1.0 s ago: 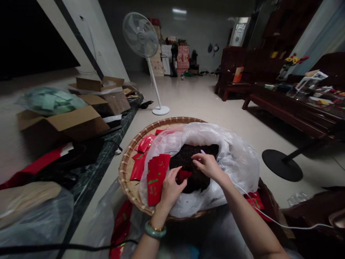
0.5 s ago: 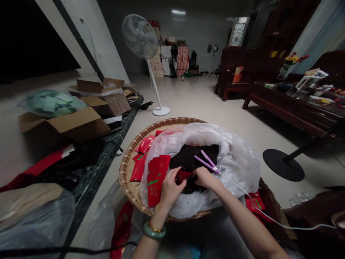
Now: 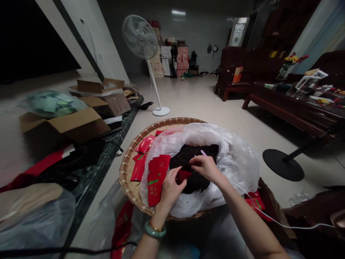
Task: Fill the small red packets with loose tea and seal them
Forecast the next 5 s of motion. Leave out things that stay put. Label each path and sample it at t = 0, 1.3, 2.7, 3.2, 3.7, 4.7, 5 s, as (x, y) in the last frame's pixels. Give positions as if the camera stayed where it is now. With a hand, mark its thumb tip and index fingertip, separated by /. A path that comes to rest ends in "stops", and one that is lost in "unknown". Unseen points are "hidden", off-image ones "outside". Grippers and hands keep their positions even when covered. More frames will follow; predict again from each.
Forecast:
left hand: (183, 178)/(182, 166) (188, 181)/(186, 168) (189, 178)/(187, 174) (189, 178)/(187, 174) (190, 182)/(189, 178) (184, 173)/(185, 171) (186, 176)/(186, 172)
right hand: (193, 167)/(188, 164) (189, 186)/(189, 184) (189, 165)/(189, 167) (191, 168)/(190, 164) (191, 182)/(189, 180) (185, 167)/(188, 171) (187, 163)/(186, 166)

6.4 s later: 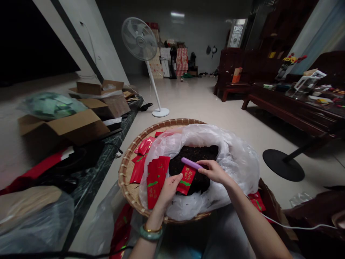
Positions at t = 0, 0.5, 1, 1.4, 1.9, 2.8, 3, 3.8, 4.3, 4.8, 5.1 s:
small red tea packet: (186, 180) (184, 180) (184, 181) (184, 180) (182, 177) (192, 164) (146, 183) hidden hidden hidden hidden
purple heat sealer with white cord: (194, 165) (194, 167) (194, 166) (195, 166) (202, 163) (203, 170) stops
small red tea packet: hidden hidden hidden hidden hidden hidden hidden (154, 189) (165, 183) (164, 179) (173, 179)
left hand: (184, 174)/(186, 182) (182, 175)/(184, 183) (182, 174)/(184, 182) (181, 174)/(183, 183) (178, 174)/(180, 183) (163, 175)/(165, 169) (158, 180)/(154, 172) (150, 176)/(150, 175) (152, 168)/(151, 169) (145, 170)/(143, 170) (161, 171)/(159, 164)
right hand: (198, 171)/(193, 165) (199, 173)/(195, 166) (199, 174)/(195, 167) (199, 173)/(195, 168) (206, 170)/(204, 163) (196, 158)/(198, 160) (174, 168)/(172, 163) (183, 180)/(181, 178) (172, 188)/(170, 183) (178, 177)/(179, 179) (183, 172)/(184, 174)

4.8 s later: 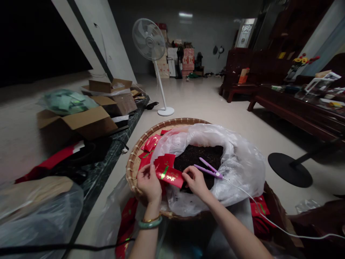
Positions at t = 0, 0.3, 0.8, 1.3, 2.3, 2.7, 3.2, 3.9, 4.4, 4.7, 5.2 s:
small red tea packet: (170, 176) (178, 177) (187, 172) (189, 176) (191, 175) (185, 175) stops
left hand: (152, 166)/(150, 166) (167, 168)/(165, 161) (183, 171)/(184, 170) (185, 174)/(185, 173) (188, 181)/(193, 166) (185, 179)/(185, 168) (184, 177)/(181, 166) (184, 176)/(181, 166) (186, 177)/(185, 166) stops
right hand: (183, 174)/(183, 176) (188, 170)/(189, 172) (195, 168)/(193, 158) (196, 167)/(196, 169) (193, 170)/(189, 179) (202, 171)/(199, 173) (195, 190)/(189, 177) (196, 190)/(189, 185) (198, 170)/(192, 166) (195, 170)/(187, 165) (192, 166)/(188, 162)

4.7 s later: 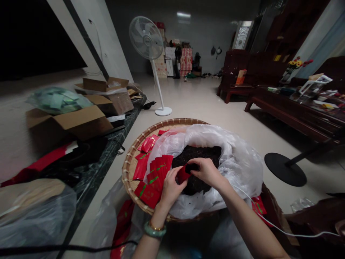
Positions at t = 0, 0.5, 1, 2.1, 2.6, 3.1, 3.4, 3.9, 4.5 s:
purple heat sealer with white cord: (209, 168) (209, 168) (209, 168) (209, 168) (209, 168) (202, 165) (203, 161) (199, 166) (202, 162)
left hand: (185, 178)/(183, 167) (185, 177)/(182, 167) (187, 181)/(185, 170) (185, 174)/(187, 177) (190, 181)/(188, 177) (185, 176)/(183, 175) (185, 176)/(182, 174) (191, 177)/(190, 176) (183, 173)/(185, 175)
right hand: (193, 171)/(186, 166) (191, 167)/(187, 164) (193, 171)/(191, 173) (194, 171)/(194, 173) (190, 175)/(191, 176) (204, 171)/(203, 162) (204, 167)/(203, 158) (199, 170)/(195, 165) (202, 168)/(198, 162)

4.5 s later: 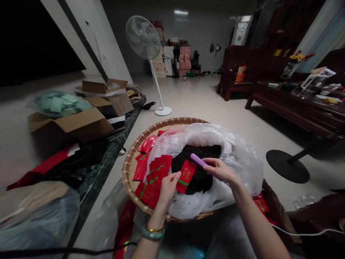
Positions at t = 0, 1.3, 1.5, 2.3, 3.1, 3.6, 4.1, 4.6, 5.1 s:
small red tea packet: hidden hidden hidden hidden hidden (163, 174) (162, 177) (181, 179) (185, 179)
stack of empty red packets: (156, 178) (156, 178) (156, 178) (156, 178) (158, 179) (156, 187) (154, 181) (158, 175) (158, 175)
left hand: (182, 173)/(184, 175) (181, 172)/(183, 175) (187, 175)/(190, 179) unknown
right hand: (201, 168)/(197, 161) (205, 163)/(205, 157) (192, 164)/(194, 169) (181, 168)/(178, 168) (186, 179)/(183, 178) (157, 221)/(159, 213) (147, 217)/(146, 220) (188, 169)/(183, 156) (191, 169)/(190, 170)

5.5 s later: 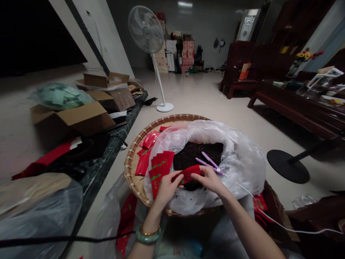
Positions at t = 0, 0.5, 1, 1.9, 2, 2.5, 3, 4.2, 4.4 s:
small red tea packet: (190, 174) (189, 175) (181, 172) (180, 172) (180, 172) (186, 172) (185, 171) (184, 171) (188, 171)
left hand: (183, 174)/(185, 171) (186, 181)/(190, 166) (181, 176)/(180, 166) (181, 176)/(180, 165) (181, 176)/(180, 165) (185, 177)/(186, 165) stops
right hand: (190, 175)/(186, 174) (191, 171)/(186, 176) (193, 172)/(190, 167) (194, 183)/(188, 179) (195, 181)/(189, 177) (198, 167)/(192, 164) (195, 162)/(190, 159) (190, 170)/(189, 171) (195, 166)/(193, 169)

